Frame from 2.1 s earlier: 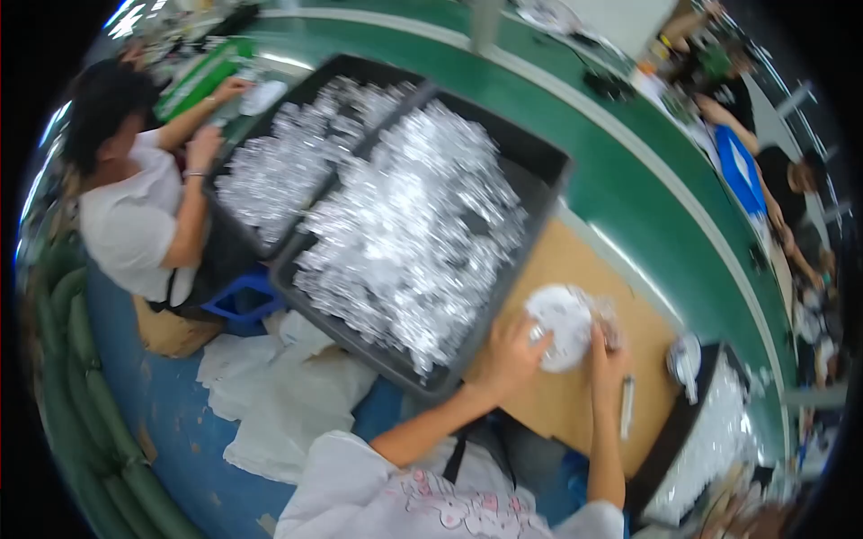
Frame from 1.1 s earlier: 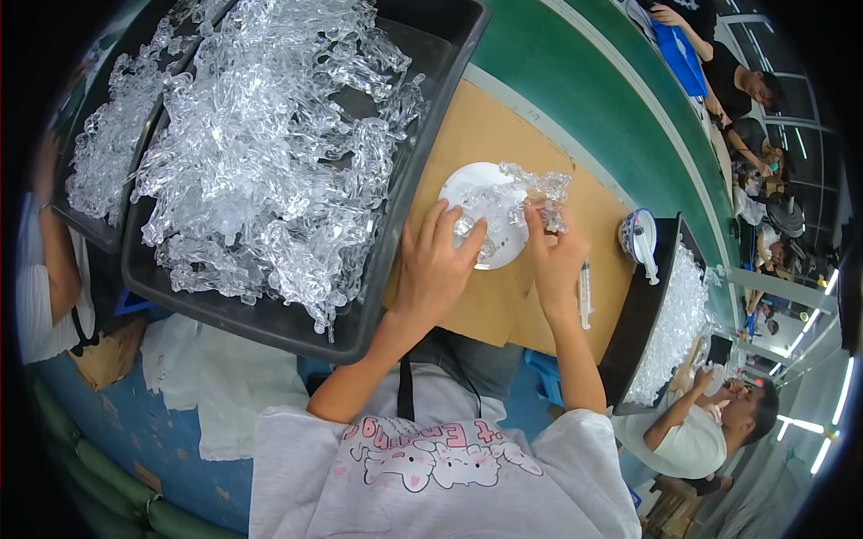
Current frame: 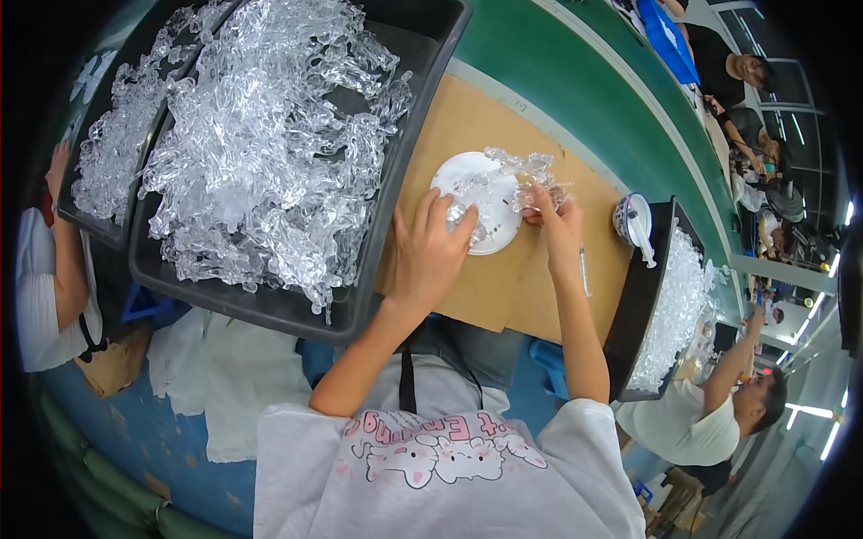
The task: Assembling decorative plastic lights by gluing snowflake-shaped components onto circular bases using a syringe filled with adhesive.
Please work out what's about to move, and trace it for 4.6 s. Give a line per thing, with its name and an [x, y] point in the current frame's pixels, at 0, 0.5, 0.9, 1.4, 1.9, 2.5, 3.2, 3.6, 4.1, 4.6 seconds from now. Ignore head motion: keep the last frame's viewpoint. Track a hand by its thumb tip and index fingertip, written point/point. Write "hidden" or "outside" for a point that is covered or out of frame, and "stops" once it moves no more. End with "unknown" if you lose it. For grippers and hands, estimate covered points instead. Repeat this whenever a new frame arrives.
clear plastic figurine: [542, 198] [526, 206] [526, 197] [521, 201] hidden hidden hidden hidden hidden hidden
small clear plastic piece: hidden hidden hidden hidden hidden [690, 287] [506, 215] [500, 216] [482, 221] [477, 218]
syringe with yellow tip: [584, 269] [584, 269] [584, 269] [584, 269] [584, 269] [584, 269] [584, 269] [584, 269] [577, 273] [522, 268]
left hand: [461, 239]/[474, 209] [462, 240]/[475, 210] [464, 236]/[471, 212] [462, 238]/[472, 209] [444, 233]/[446, 205] [437, 254]/[445, 225] [475, 250]/[487, 222] [481, 236]/[490, 222] [471, 232]/[482, 227] [465, 230]/[474, 221]
right hand: [535, 188]/[526, 195] [514, 199]/[525, 196] [512, 200]/[522, 194] [508, 203]/[524, 192] [686, 299]/[691, 286] [686, 290]/[690, 284] [503, 220]/[509, 218] [505, 217]/[506, 214] [574, 286]/[589, 266] [526, 296]/[530, 278]

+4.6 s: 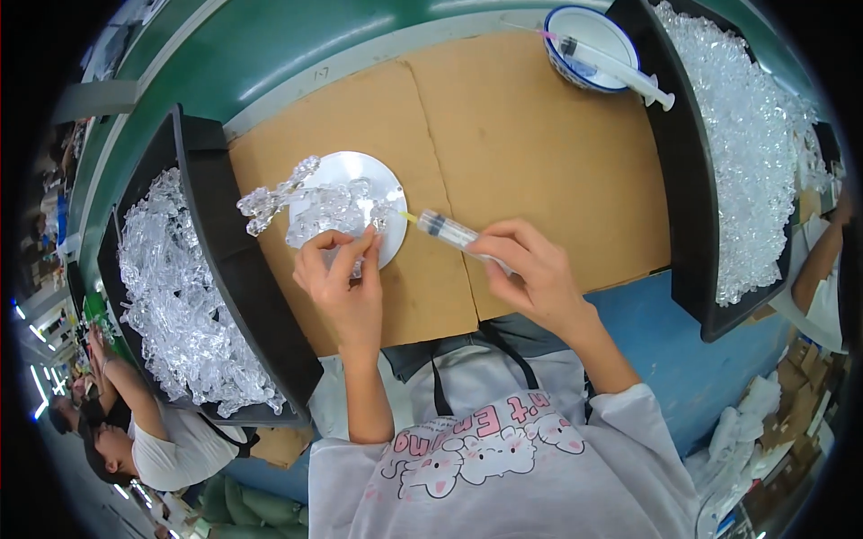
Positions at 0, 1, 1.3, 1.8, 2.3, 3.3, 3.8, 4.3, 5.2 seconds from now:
syringe with yellow tip: [462, 239] [457, 249] [457, 255] [473, 251] [461, 226] [438, 220] [444, 216] [447, 214] [502, 188]
right hand: [496, 263]/[476, 249] [489, 274]/[471, 260] [488, 278]/[475, 269] [503, 280]/[495, 268] [493, 254]/[484, 240] [472, 249]/[462, 236] [478, 249]/[470, 231] [482, 248]/[476, 230] [518, 228]/[519, 205]

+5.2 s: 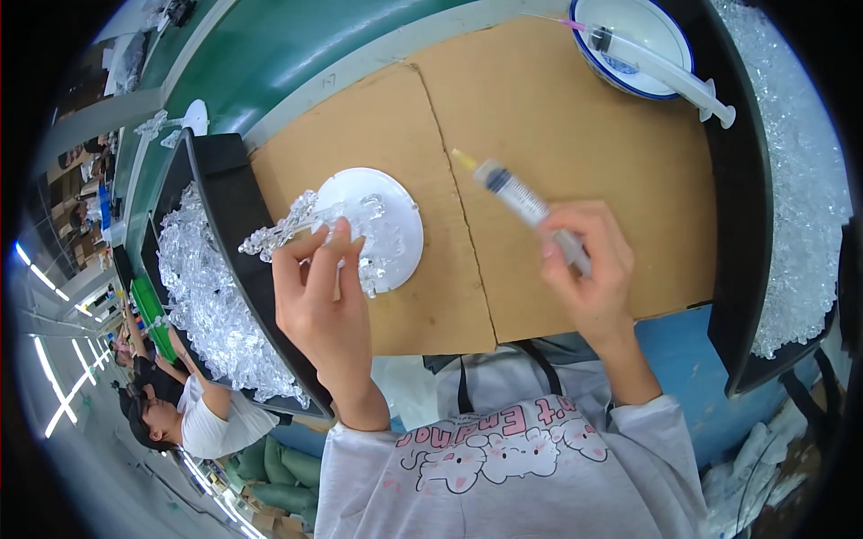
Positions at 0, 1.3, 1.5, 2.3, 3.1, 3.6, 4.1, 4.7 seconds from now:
white round base with clear cross: [365, 230] [340, 252] [341, 251] [345, 249] [356, 236] [359, 235] [351, 241] [337, 240]
clear plastic figurine: hidden [322, 227] [326, 228] [333, 248] [328, 235] [346, 205] [341, 236] hidden
left hand: [354, 244]/[344, 225] [390, 276]/[364, 262] [389, 274]/[364, 261] [392, 274]/[366, 260] [408, 263]/[377, 241] [413, 261]/[384, 237] [410, 263]/[377, 239] [389, 228]/[380, 215]
right hand: [546, 249]/[546, 227] [402, 161]/[417, 145] [412, 177]/[417, 146] [427, 186]/[395, 167] [423, 176]/[391, 150] [428, 156]/[434, 137] [432, 178]/[404, 155] unknown

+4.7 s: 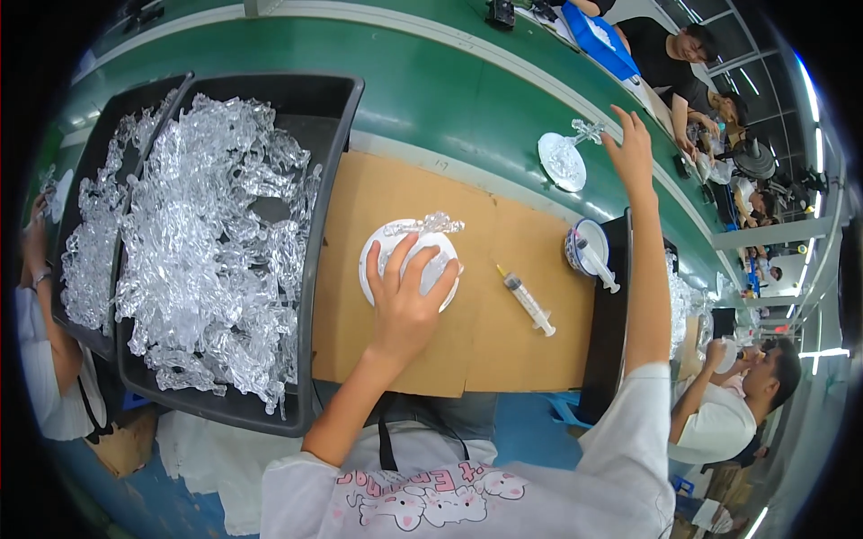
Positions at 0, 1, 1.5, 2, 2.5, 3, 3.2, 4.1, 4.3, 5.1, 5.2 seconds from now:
white round base with clear cross: [409, 265] [404, 269] [406, 273] [379, 343] [385, 333] [382, 328] [379, 329] [394, 334] [395, 335] [383, 327] [393, 327]
clear plastic figurine: hidden [427, 321] [502, 280] [483, 291] [465, 304] [451, 325] [450, 320] [464, 309] [460, 318] [427, 323] [430, 327]
left hand: [439, 281]/[450, 268] [423, 345]/[436, 322] [426, 283]/[393, 238] [380, 325]/[386, 304] [395, 311]/[395, 287] [402, 316]/[399, 293] [396, 317]/[394, 295] [405, 314]/[400, 286] [405, 315]/[400, 286] [426, 346]/[443, 328] [420, 340]/[438, 324]
right hand: [605, 135]/[612, 115] [513, 255]/[506, 210] [513, 277]/[497, 267] [500, 286]/[485, 285] [459, 314]/[462, 292] [449, 327]/[458, 306] [445, 325]/[455, 309] [463, 310]/[470, 295] [452, 322]/[462, 305] [430, 336]/[433, 311] [441, 343]/[441, 313]

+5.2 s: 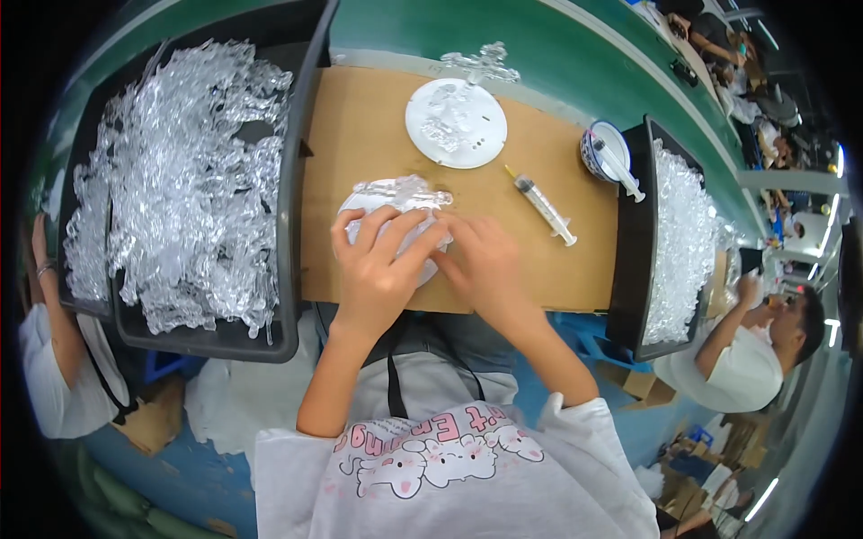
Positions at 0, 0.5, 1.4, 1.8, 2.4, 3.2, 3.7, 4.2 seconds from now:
white round base with clear cross: [391, 232] [397, 234] [389, 237] [391, 235] [393, 235] [381, 214] stops
clear plastic figurine: [434, 232] [400, 230] [385, 240] [387, 239] [384, 236] [378, 206] stops
syringe with yellow tip: [543, 208] [543, 228] [470, 281] [469, 282] [518, 269] [544, 258] [544, 254] [586, 232]
left hand: [424, 247]/[441, 225] [389, 254]/[411, 231] [373, 263]/[388, 238] [376, 263]/[392, 240] [381, 256]/[399, 232] [404, 238]/[427, 189] [392, 233]/[403, 217] [454, 73]/[479, 35]
right hand: [450, 252]/[447, 216] [542, 255]/[546, 239] [480, 315]/[479, 297] [480, 316]/[481, 298] [521, 299]/[526, 285] [546, 272]/[554, 250] [544, 270]/[556, 249] [577, 257]/[603, 236]

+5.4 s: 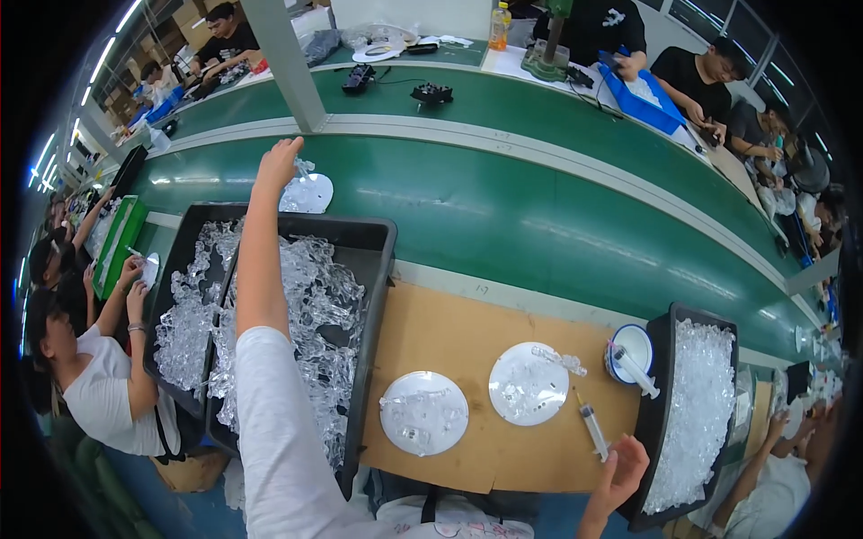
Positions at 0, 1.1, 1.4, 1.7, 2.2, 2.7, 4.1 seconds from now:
white round base with clear cross: [529, 383] [529, 383] [529, 383] [529, 383] [529, 383] [529, 383] [508, 427]
white round base with clear cross: [305, 194] [440, 304] stops
clear plastic figurine: hidden hidden hidden [325, 288] [533, 458] [558, 465] [582, 424]
left hand: [295, 159]/[301, 146] [388, 255]/[388, 250] [327, 320]/[343, 295] [335, 308]/[348, 279] [525, 465]/[546, 435] [537, 448]/[545, 433] [546, 410]/[538, 380]
right hand: [613, 455]/[630, 440] [603, 479]/[620, 466] [600, 484]/[617, 470] [593, 482]/[609, 470] [534, 479]/[534, 449] [560, 463]/[580, 440] [570, 430]/[583, 407]

